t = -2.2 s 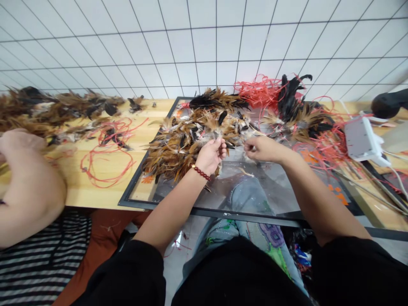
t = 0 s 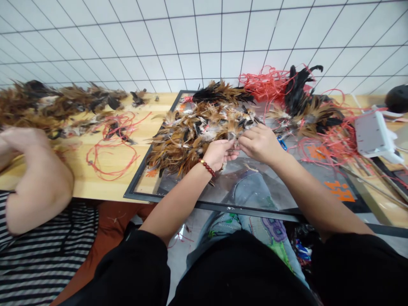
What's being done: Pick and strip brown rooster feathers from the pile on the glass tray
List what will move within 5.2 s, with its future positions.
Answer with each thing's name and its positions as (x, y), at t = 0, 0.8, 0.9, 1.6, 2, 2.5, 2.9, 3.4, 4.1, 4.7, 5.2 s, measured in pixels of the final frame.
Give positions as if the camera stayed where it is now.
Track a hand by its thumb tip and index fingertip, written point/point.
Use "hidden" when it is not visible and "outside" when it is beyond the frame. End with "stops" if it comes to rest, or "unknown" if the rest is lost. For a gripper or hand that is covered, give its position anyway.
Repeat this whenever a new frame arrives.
small bunch of brown feathers: (228, 135) (230, 135) (231, 136) (229, 132) (226, 130) (225, 130) (226, 129) (226, 130) (230, 133) (221, 127) (225, 129)
left hand: (237, 140)/(236, 145) (235, 141)/(237, 144) (236, 142)/(237, 145) (235, 137)/(237, 140) (230, 137)/(234, 140) (230, 137)/(233, 139) (231, 137)/(234, 139) (231, 137)/(233, 139) (238, 137)/(236, 141) (228, 132)/(229, 136) (230, 134)/(232, 137)
right hand: (238, 144)/(241, 146) (244, 155)/(245, 155) (237, 144)/(239, 147) (281, 131)/(284, 133) (273, 144)/(274, 147) (270, 148)/(272, 150) (268, 126)/(274, 125) (265, 133)/(257, 128) (255, 132)/(246, 131) (281, 132)/(279, 131) (261, 151)/(264, 151)

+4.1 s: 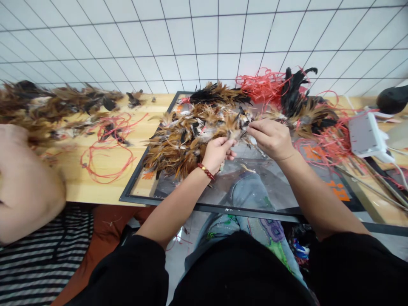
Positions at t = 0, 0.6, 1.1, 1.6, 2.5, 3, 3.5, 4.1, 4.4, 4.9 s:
small bunch of brown feathers: (227, 134) (219, 129) (222, 130) (227, 134) (224, 131) (219, 130) (223, 132) (219, 131) (221, 132) (227, 136)
left hand: (235, 139)/(234, 143) (225, 134)/(226, 137) (227, 135)/(229, 139) (232, 140)/(237, 142) (231, 137)/(231, 140) (229, 134)/(228, 139) (231, 138)/(232, 141) (227, 135)/(226, 140) (231, 136)/(229, 140) (236, 141)/(236, 146)
right hand: (251, 133)/(243, 133) (278, 133)/(276, 132) (258, 152)/(261, 152) (235, 135)/(238, 135) (252, 171)/(254, 167) (247, 136)/(243, 134) (239, 131)/(238, 132) (247, 141)/(242, 140) (246, 141)/(242, 141) (245, 142)/(240, 144)

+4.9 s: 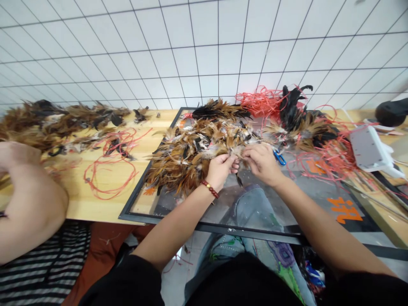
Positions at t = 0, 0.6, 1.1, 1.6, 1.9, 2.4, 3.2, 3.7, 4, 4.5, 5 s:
small bunch of brown feathers: (229, 151) (230, 154) (235, 159) (223, 146) (231, 150) (234, 154) (228, 150) (230, 150) (234, 152) (234, 154) (237, 158)
dark slender feather: hidden hidden hidden hidden hidden hidden hidden (265, 144) (264, 147) (261, 149) (257, 152)
left hand: (238, 156)/(238, 160) (235, 159)/(239, 161) (245, 164)/(242, 170) (226, 150)/(229, 152) (237, 153)/(237, 158) (236, 159)/(239, 162) (234, 153)/(233, 157) (234, 154)/(234, 158) (240, 155)/(240, 159) (237, 158)/(238, 161) (243, 166)/(243, 171)
right hand: (247, 157)/(242, 159) (256, 152)/(250, 146) (244, 157)/(243, 163) (252, 164)/(249, 165) (238, 163)/(234, 155) (243, 157)/(244, 160) (254, 166)/(249, 166) (251, 151)/(257, 156) (246, 156)/(250, 159) (245, 156)/(248, 159) (243, 157)/(245, 158)

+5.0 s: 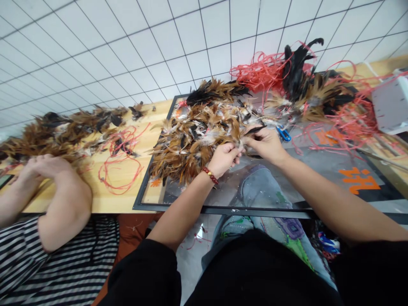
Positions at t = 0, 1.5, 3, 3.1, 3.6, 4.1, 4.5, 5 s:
small bunch of brown feathers: (235, 140) (229, 139) (229, 136) (232, 138) (230, 134) (221, 131) (229, 136) (229, 135)
left hand: (242, 148)/(242, 153) (236, 143)/(236, 150) (233, 141)/(234, 145) (235, 143)/(236, 148) (233, 139)/(235, 144) (225, 134)/(227, 139) (235, 139)/(237, 144) (239, 137)/(236, 145)
right hand: (240, 138)/(243, 139) (246, 142)/(241, 146) (246, 140)/(239, 142) (246, 142)/(238, 144) (250, 132)/(248, 121) (260, 120)/(263, 120) (250, 129)/(250, 130) (239, 149)/(232, 140)

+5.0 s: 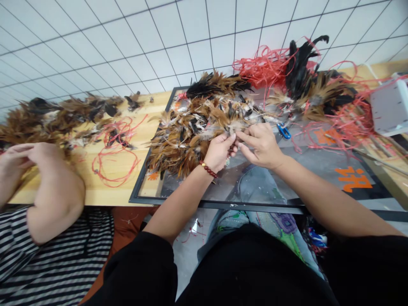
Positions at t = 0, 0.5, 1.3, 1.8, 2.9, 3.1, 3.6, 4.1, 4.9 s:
small bunch of brown feathers: (230, 130) (214, 124) (229, 134) (230, 132) (241, 142) (238, 140) (212, 138) (229, 135) (223, 137)
left hand: (240, 132)/(237, 140) (220, 124)/(220, 130) (237, 139)/(235, 146) (236, 138)/(237, 144) (246, 135)/(249, 138) (236, 129)/(239, 136) (208, 121)/(213, 125) (236, 129)/(235, 137) (225, 121)/(226, 132)
right hand: (239, 145)/(233, 135) (244, 139)/(240, 136) (245, 135)/(242, 138) (254, 129)/(243, 121) (232, 144)/(241, 148) (234, 145)/(243, 151) (231, 149)/(231, 147) (236, 137)/(242, 140) (255, 118)/(259, 122)

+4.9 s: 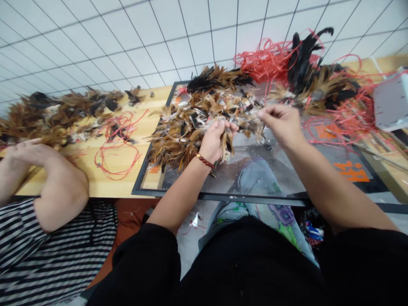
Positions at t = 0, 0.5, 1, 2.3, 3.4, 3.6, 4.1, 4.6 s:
small bunch of brown feathers: (223, 132) (225, 130) (239, 134) (231, 122) (241, 132) (242, 134) (240, 132) (234, 127)
short piece of red string: hidden hidden hidden (261, 107) (253, 141) (252, 140) (250, 135) (246, 123)
left hand: (225, 115)/(226, 126) (229, 116)/(229, 129) (248, 123)/(245, 136) (243, 117)/(241, 128) (251, 123)/(249, 136) (251, 124)/(248, 137) (250, 119)/(251, 132) (243, 120)/(240, 131)

